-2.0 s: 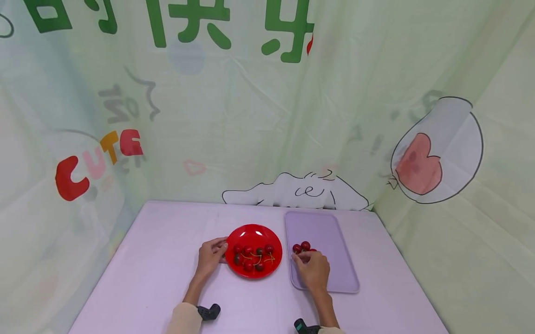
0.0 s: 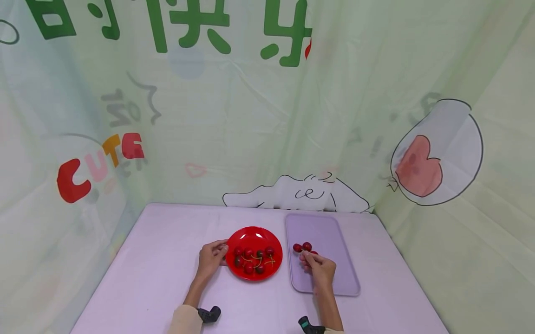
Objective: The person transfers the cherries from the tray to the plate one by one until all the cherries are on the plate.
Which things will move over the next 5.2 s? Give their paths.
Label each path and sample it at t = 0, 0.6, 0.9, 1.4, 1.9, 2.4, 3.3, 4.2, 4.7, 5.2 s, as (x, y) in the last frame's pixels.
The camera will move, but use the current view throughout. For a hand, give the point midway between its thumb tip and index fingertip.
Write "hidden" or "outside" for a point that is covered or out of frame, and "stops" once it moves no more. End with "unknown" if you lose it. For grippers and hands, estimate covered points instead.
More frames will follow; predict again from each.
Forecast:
dark red cherry: (298, 248) (294, 246) (292, 246) (290, 245) (287, 244) (282, 242) (273, 242) (267, 243) (265, 243) (263, 245)
right hand: (317, 251) (314, 250) (312, 249) (310, 249) (306, 247) (302, 244) (293, 244) (287, 244) (284, 244) (280, 245)

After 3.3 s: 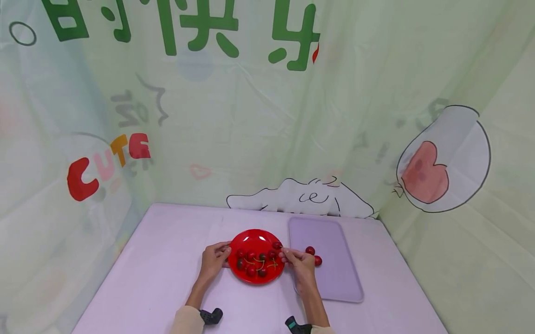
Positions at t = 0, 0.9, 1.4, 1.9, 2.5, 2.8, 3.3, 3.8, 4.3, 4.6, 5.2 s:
dark red cherry: (277, 245) (271, 246) (268, 245) (266, 248) stops
right hand: (296, 248) (290, 247) (287, 247) (283, 249) (281, 249) (280, 249) (281, 250) (280, 251) (280, 252) (281, 251) (291, 248)

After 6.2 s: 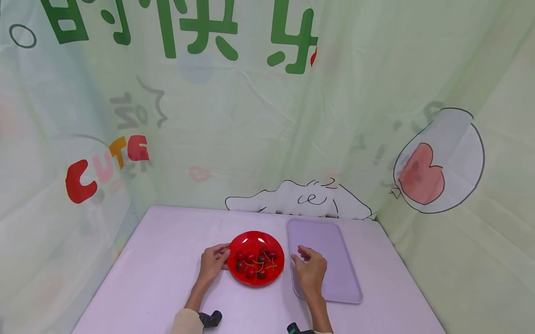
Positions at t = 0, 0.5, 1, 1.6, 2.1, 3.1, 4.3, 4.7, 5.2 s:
dark red cherry: (309, 252) (309, 252) (309, 252) (309, 252) (309, 251) (303, 250) (297, 254) stops
right hand: (308, 250) (313, 255) (315, 259) (314, 260) (314, 260) (318, 255) (319, 252) stops

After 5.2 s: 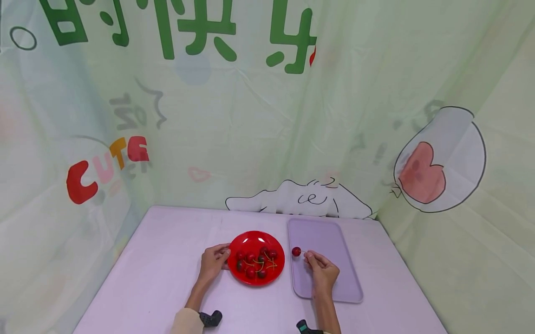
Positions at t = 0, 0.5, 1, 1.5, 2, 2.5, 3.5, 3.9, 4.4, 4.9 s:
dark red cherry: (296, 251) (295, 250) (292, 250) (288, 249) (284, 247) (281, 246) (269, 246) (266, 245) (261, 245) (259, 247)
right hand: (321, 251) (319, 250) (317, 249) (313, 248) (310, 246) (306, 246) (294, 244) (290, 244) (285, 243) (281, 243)

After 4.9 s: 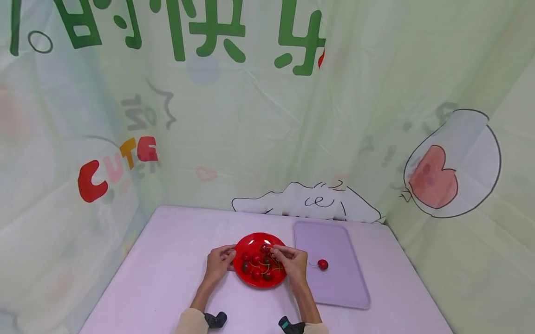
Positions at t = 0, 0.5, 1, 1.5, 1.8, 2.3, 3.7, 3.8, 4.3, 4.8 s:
right hand: (287, 246) (284, 246) (281, 247) (279, 250) (280, 251) (280, 252) (309, 254) (311, 254) (321, 260) (323, 264)

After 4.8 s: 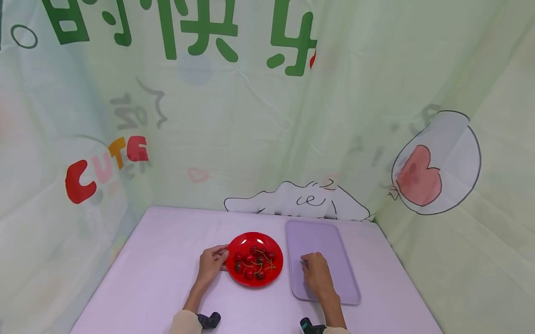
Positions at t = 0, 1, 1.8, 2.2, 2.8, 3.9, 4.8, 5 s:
bright red cherry: hidden hidden (301, 261) (298, 261) (295, 257) (285, 252) (275, 250) (273, 249)
right hand: (315, 262) (314, 257) (319, 250) (320, 252) (319, 251) (310, 247) (301, 244) (299, 244)

